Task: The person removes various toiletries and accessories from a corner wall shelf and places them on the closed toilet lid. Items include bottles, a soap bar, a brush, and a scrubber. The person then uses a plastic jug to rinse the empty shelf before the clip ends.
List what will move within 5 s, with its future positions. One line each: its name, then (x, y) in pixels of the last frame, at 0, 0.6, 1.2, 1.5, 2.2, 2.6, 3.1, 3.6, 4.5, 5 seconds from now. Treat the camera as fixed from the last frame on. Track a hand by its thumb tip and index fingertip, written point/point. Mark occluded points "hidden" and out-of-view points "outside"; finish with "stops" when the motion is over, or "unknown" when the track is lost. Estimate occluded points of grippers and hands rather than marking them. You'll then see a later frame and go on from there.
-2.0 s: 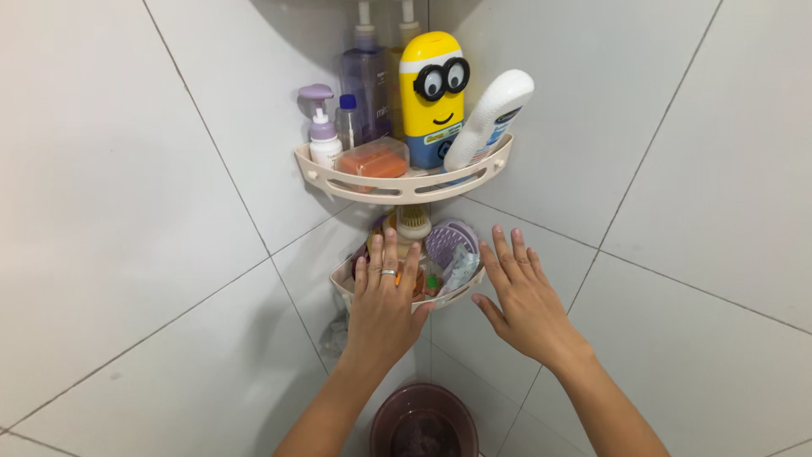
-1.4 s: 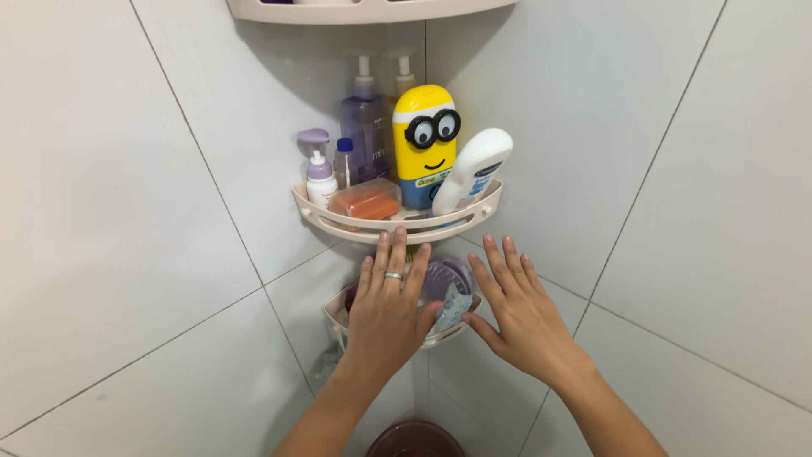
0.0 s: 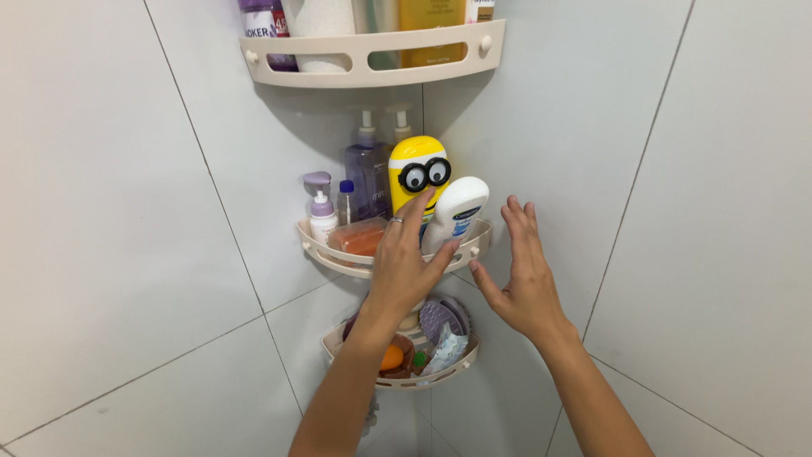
white Cetaphil baby wash bottle: (455, 216) (463, 188) (467, 146) (481, 139) (511, 163) (492, 176) (516, 184) (463, 239) outside hidden
yellow Minion bottle: (419, 182) (419, 182) (419, 182) (419, 182) (429, 182) (431, 185) (436, 163) (376, 256) outside hidden
left hand: (455, 241)/(428, 189) (459, 214)/(446, 177) (464, 173)/(448, 137) (472, 154)/(459, 118) (437, 181)/(393, 143) (438, 181)/(403, 158) (441, 166)/(400, 128) (382, 253)/(336, 200) outside unknown
right hand: (473, 264)/(506, 208) (471, 236)/(496, 176) (453, 195)/(489, 130) (465, 189)/(473, 155) (492, 202)/(503, 175) (479, 212)/(489, 188) (502, 220)/(503, 201) (458, 276)/(456, 244) outside unknown

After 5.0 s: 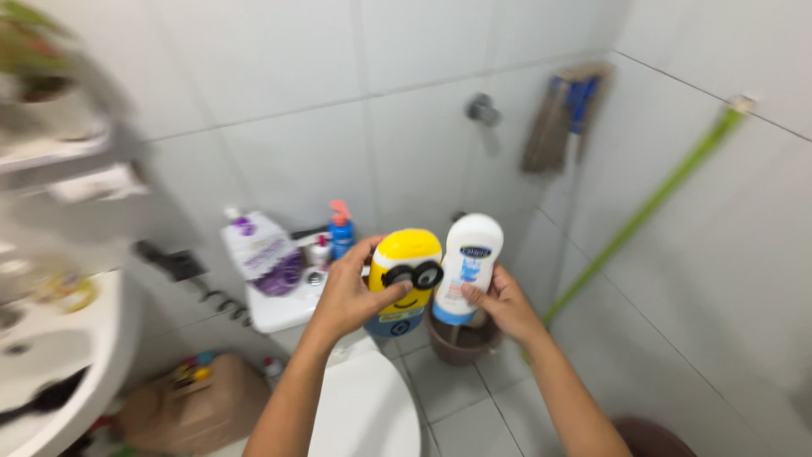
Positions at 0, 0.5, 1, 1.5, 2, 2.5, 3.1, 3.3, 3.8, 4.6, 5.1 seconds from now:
white Cetaphil baby wash bottle: (467, 269) (363, 309) (365, 333) (359, 345) (360, 350) (349, 354) hidden hidden hidden hidden hidden
yellow Minion bottle: (403, 282) (322, 324) (331, 345) (330, 350) (333, 354) (331, 361) hidden hidden hidden hidden hidden
left hand: (410, 283)/(395, 238) (323, 330)/(309, 301) (330, 354)/(323, 331) (330, 359)/(323, 339) (332, 369)/(328, 339) (351, 326)/(338, 293) (457, 327)/(457, 279) (525, 333)/(536, 282) (753, 353)/(798, 301) outside outside
right hand: (465, 286)/(465, 262) (362, 324)/(366, 305) (366, 344)/(367, 328) (358, 356)/(360, 339) (359, 362)/(360, 340) (369, 330)/(376, 298) (478, 329)/(501, 296) (554, 340)/(590, 312) outside outside outside

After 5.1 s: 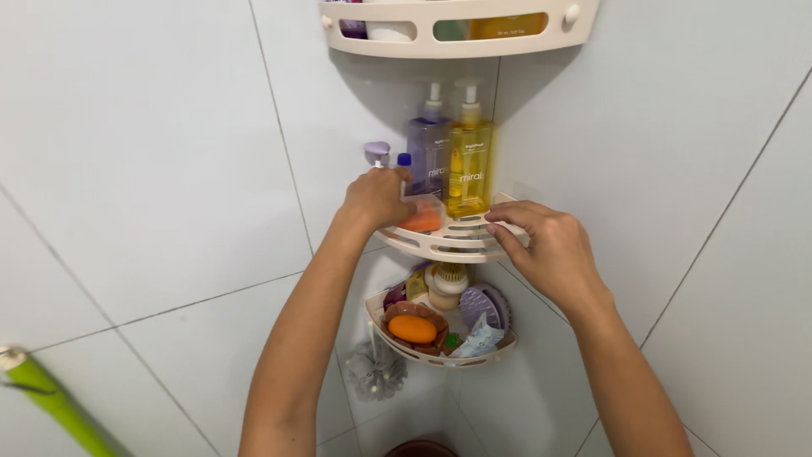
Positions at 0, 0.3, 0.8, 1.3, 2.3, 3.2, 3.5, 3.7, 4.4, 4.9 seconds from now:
orange soap in clear case: (421, 216) (423, 212) (466, 210) (490, 193) (470, 284) (510, 278) (496, 268) (491, 267) (328, 358) outside
small white bottle with lilac pump: (378, 160) (378, 160) (378, 160) (378, 160) (378, 160) (383, 183) (377, 181) (368, 160) (209, 326) outside
left hand: (409, 209)/(408, 178) (421, 232)/(401, 204) (460, 234)/(451, 199) (472, 213)/(496, 159) (460, 316)/(480, 251) (395, 187)/(372, 171) (390, 187)/(374, 174) (384, 164)/(364, 149) (243, 318)/(208, 298) outside
right hand: (494, 228)/(492, 216) (499, 221)/(500, 211) (520, 221)/(521, 212) (510, 229)/(546, 178) (484, 321)/(505, 255) (546, 284)/(533, 251) (516, 290)/(521, 242) (504, 293)/(516, 240) (365, 362)/(339, 310) outside

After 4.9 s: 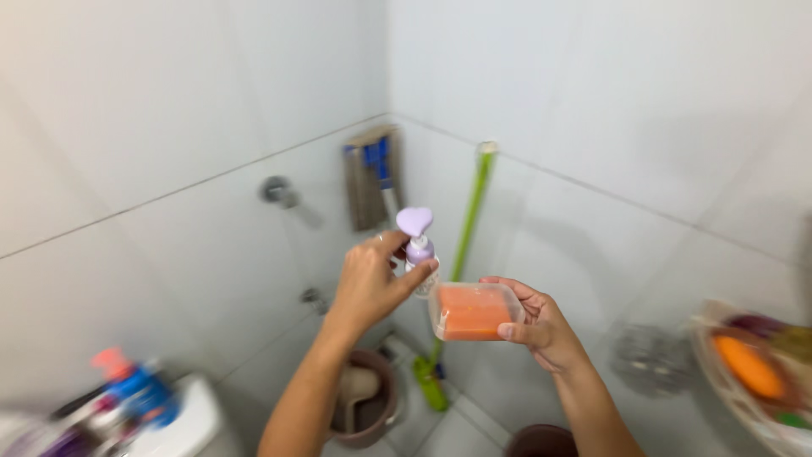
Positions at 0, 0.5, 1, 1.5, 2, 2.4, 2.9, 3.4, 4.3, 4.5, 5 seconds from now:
orange soap in clear case: (475, 312) (204, 441) outside outside outside outside outside outside hidden hidden hidden
small white bottle with lilac pump: (420, 254) outside outside outside outside outside outside outside hidden hidden hidden
left hand: (433, 265)/(414, 242) outside/(82, 447) outside outside outside outside outside outside outside/(276, 373) (379, 423)/(360, 337) (602, 346)/(617, 274)
right hand: (502, 328)/(485, 285) (252, 444)/(255, 386) outside outside outside outside outside outside (326, 440)/(336, 348) (405, 420)/(418, 338) (648, 359)/(700, 306)

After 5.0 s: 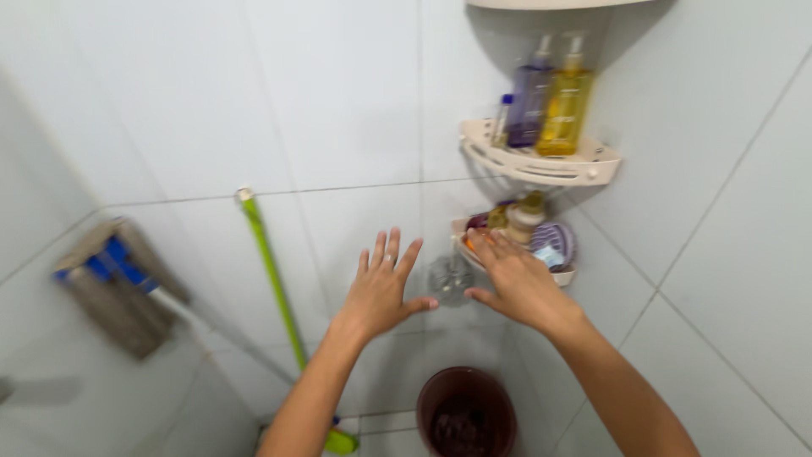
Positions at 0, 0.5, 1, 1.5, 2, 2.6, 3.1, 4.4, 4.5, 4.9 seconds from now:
small clear bottle with blue cap: (502, 121) (502, 121) (513, 118) (519, 124) (556, 100) (614, 109) (615, 117) (683, 108) (685, 106) (657, 95)
purple pump bottle: (529, 104) (529, 104) (529, 104) (529, 104) (529, 104) (536, 118) (530, 113) (623, 100) (624, 97) (593, 94)
yellow pump bottle: (565, 110) (565, 110) (565, 110) (565, 110) (565, 110) (565, 110) (565, 110) (561, 113) (554, 107) (514, 82)
left hand: (436, 306)/(415, 240) (481, 156)/(472, 140) (516, 122)/(513, 95) (524, 126)/(522, 105) (567, 96)/(561, 67) (542, 97)/(528, 70) (537, 100)/(520, 74) (561, 119)/(558, 79) (550, 121)/(550, 78) (506, 101)/(497, 55)
right hand: (469, 293)/(475, 232) (537, 189)/(546, 144) (558, 118)/(565, 81) (557, 125)/(570, 83) (550, 127)/(568, 79) (600, 112)/(614, 108) (598, 121)/(604, 119) (617, 119)/(660, 104) (618, 116)/(661, 102) (591, 110)/(629, 92)

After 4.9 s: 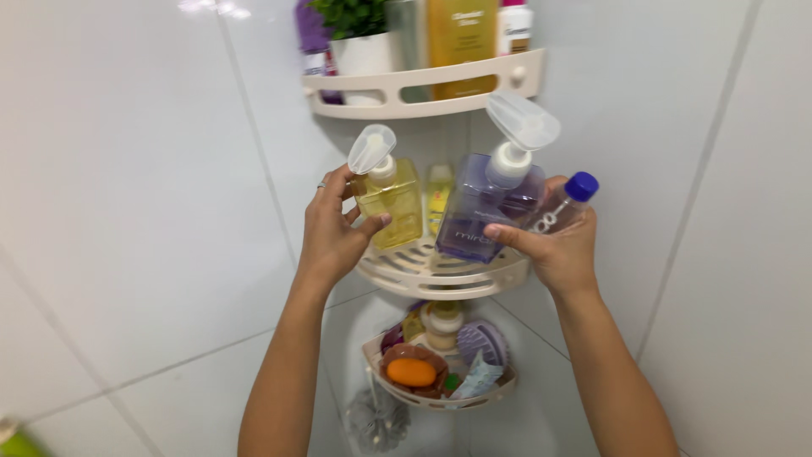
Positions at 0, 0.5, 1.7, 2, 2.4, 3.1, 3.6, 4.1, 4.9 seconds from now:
small clear bottle with blue cap: (563, 208) (438, 296) hidden hidden outside outside outside outside outside
purple pump bottle: (490, 207) (367, 324) hidden hidden hidden outside outside outside outside
yellow pump bottle: (390, 204) (254, 351) hidden hidden hidden hidden hidden hidden hidden
left hand: (390, 216)/(367, 164) (272, 339)/(226, 276) unknown
right hand: (491, 225)/(529, 201) (385, 338)/(403, 299) unknown

